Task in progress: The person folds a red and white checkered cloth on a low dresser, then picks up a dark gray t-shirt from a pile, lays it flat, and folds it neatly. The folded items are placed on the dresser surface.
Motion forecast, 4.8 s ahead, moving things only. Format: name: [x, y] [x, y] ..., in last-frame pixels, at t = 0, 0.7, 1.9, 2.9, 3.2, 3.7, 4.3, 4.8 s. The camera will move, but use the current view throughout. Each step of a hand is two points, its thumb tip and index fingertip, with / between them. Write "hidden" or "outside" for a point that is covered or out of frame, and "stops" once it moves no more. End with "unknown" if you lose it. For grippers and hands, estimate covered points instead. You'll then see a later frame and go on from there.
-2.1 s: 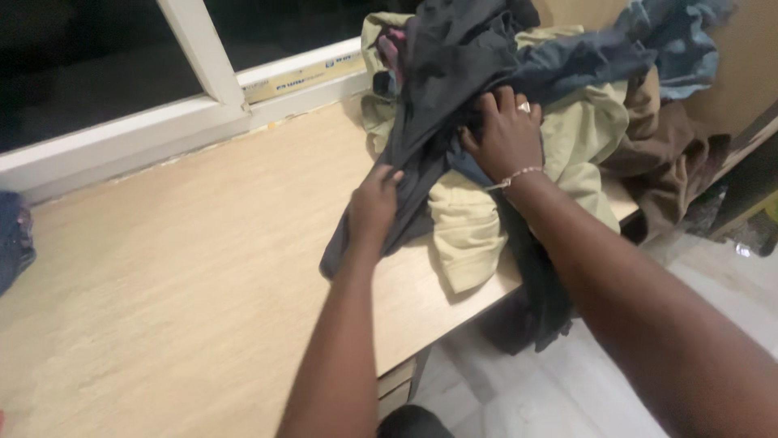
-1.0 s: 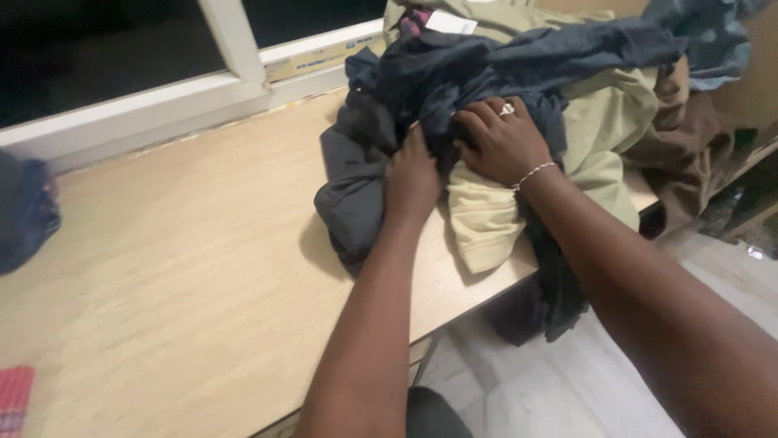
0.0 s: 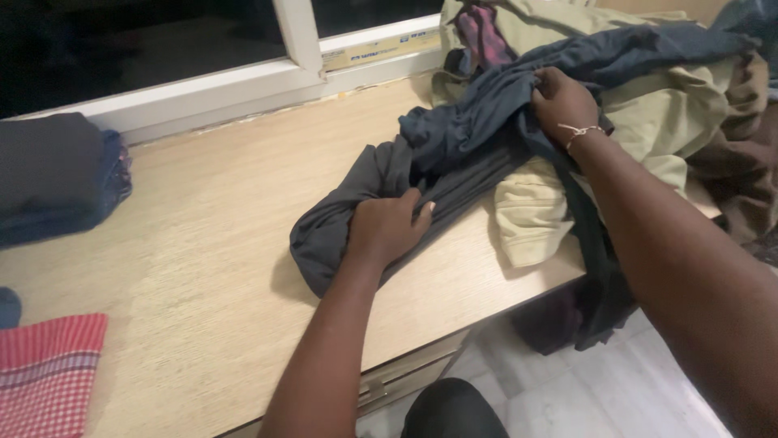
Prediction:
dark gray t-shirt: [377, 201] [278, 264] [264, 350] [303, 403] [313, 435] outside outside outside
left hand: [430, 206]/[413, 206] [268, 268]/[254, 244] [336, 437]/[273, 367] [222, 380]/[186, 359] [222, 432]/[196, 414] outside outside outside
right hand: [533, 90]/[538, 74] [498, 98]/[503, 80] [333, 293]/[353, 245] [346, 317]/[354, 289] [349, 324]/[354, 294] [364, 335]/[369, 311] [365, 375]/[370, 326] [422, 294]/[431, 271]

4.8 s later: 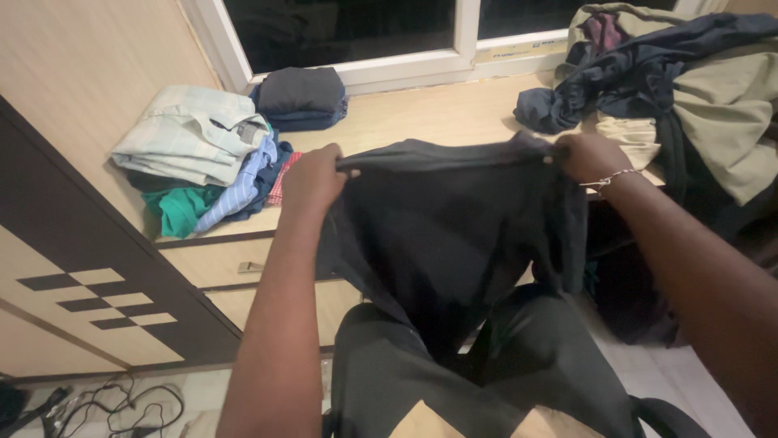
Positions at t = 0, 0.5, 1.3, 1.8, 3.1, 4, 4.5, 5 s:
dark gray t-shirt: [447, 237] [453, 191] [449, 221] [451, 200] [442, 190] [447, 190] [440, 185] [447, 196]
left hand: [354, 174]/[336, 166] [330, 130]/[307, 120] [391, 175]/[368, 156] [398, 139]/[377, 122] [330, 100]/[319, 101] [395, 140]/[389, 130] [367, 161]/[347, 159] [369, 199]/[349, 200]
right hand: [552, 160]/[560, 152] [590, 52]/[581, 56] [483, 164]/[489, 144] [474, 134]/[480, 117] [471, 123]/[477, 109] [471, 125]/[477, 109] [489, 129]/[502, 128] [540, 179]/[558, 176]

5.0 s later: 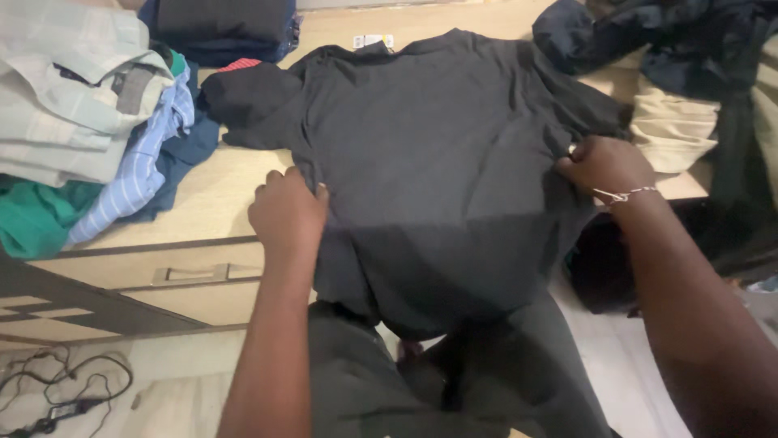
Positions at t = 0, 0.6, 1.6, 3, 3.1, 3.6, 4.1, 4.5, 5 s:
dark gray t-shirt: [432, 183] [423, 186] [426, 195] [427, 201] [425, 205] [423, 212] [347, 236] [332, 243] [337, 229]
left hand: [323, 186]/[295, 187] [267, 177]/[247, 185] [225, 199]/[230, 204] [332, 190]/[299, 161] [328, 191]/[293, 161] [333, 185]/[312, 180] [401, 182]/[405, 179] [368, 200]/[387, 204] [235, 129]/[270, 120]
right hand: [554, 162]/[574, 157] [595, 134]/[596, 141] [612, 137]/[624, 131] [565, 147]/[586, 139] [571, 145]/[590, 143] [548, 148]/[566, 133] [423, 295]/[384, 254] [431, 235]/[402, 162] [494, 136]/[508, 110]

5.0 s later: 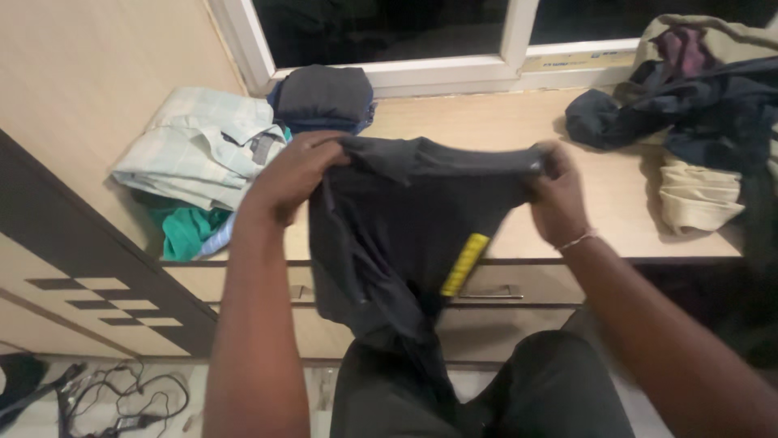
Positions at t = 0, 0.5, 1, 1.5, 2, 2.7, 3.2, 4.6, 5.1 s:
dark gray t-shirt: [395, 231] [432, 234] [427, 241] [459, 226] [453, 244] [470, 225] [474, 223] [467, 215] [470, 212]
red and white checkered cloth: [348, 139] [348, 139] [348, 139] [348, 139] [348, 139] [348, 139] [348, 139] [365, 96] [299, 41]
left hand: [340, 151]/[360, 149] [289, 116]/[293, 106] [292, 137]/[295, 124] [336, 132]/[332, 127] [422, 185]/[405, 165] [438, 152]/[425, 132] [438, 144]/[425, 126] [364, 116]/[363, 125] [270, 43]/[276, 43]
right hand: [518, 172]/[528, 152] [546, 194]/[534, 172] [575, 182]/[573, 162] [634, 104]/[614, 97] [502, 176]/[510, 155] [521, 147]/[535, 128] [519, 137]/[534, 121] [432, 146]/[437, 134] [432, 147]/[438, 137]

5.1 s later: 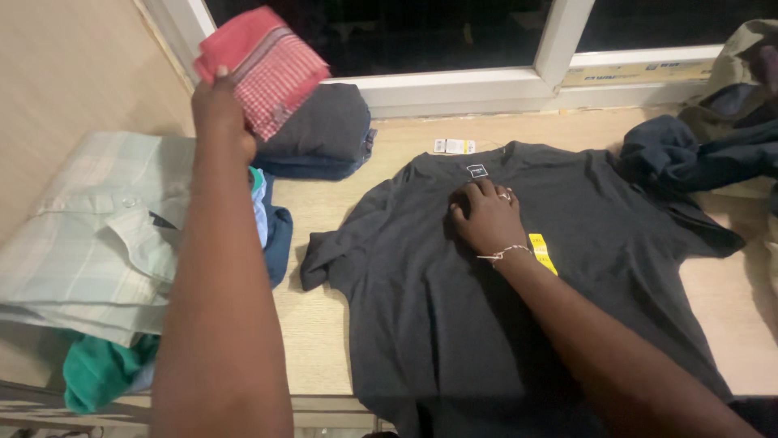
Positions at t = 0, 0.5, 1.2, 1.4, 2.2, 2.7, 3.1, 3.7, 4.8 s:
red and white checkered cloth: [264, 71] [260, 84] [294, 96] [296, 99] stops
left hand: [224, 70]/[234, 67] [248, 92]/[240, 76] [355, 111]/[326, 82] [363, 132]/[336, 103] [327, 225]/[319, 234] [311, 207]/[300, 212] [334, 228]/[302, 206] [291, 206]/[282, 194] [272, 252]/[246, 231]
right hand: [455, 208]/[463, 192] [455, 204]/[465, 184] [455, 202]/[460, 189] [454, 204]/[462, 185] [451, 208]/[460, 189] [448, 209]/[461, 189] [444, 207]/[450, 188] [350, 219]/[342, 201] [330, 220]/[334, 180]

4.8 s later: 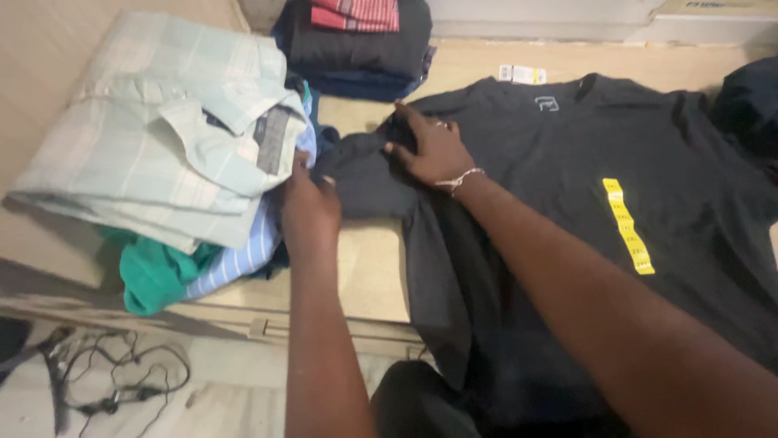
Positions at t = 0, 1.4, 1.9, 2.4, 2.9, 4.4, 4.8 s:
dark gray t-shirt: [577, 249] [545, 247] [537, 248] [527, 252] [532, 250] [556, 205] [551, 203]
left hand: [330, 172]/[303, 145] [496, 131]/[475, 106] [477, 159]/[448, 119] [479, 160]/[447, 120] [479, 159]/[449, 119] [521, 103]/[490, 62] [510, 81]/[496, 61]
right hand: [391, 145]/[399, 99] [467, 160]/[469, 118] [571, 156]/[581, 116] [705, 144]/[711, 129] [667, 158]/[686, 144] [624, 83]/[642, 56] [628, 93]/[647, 67]

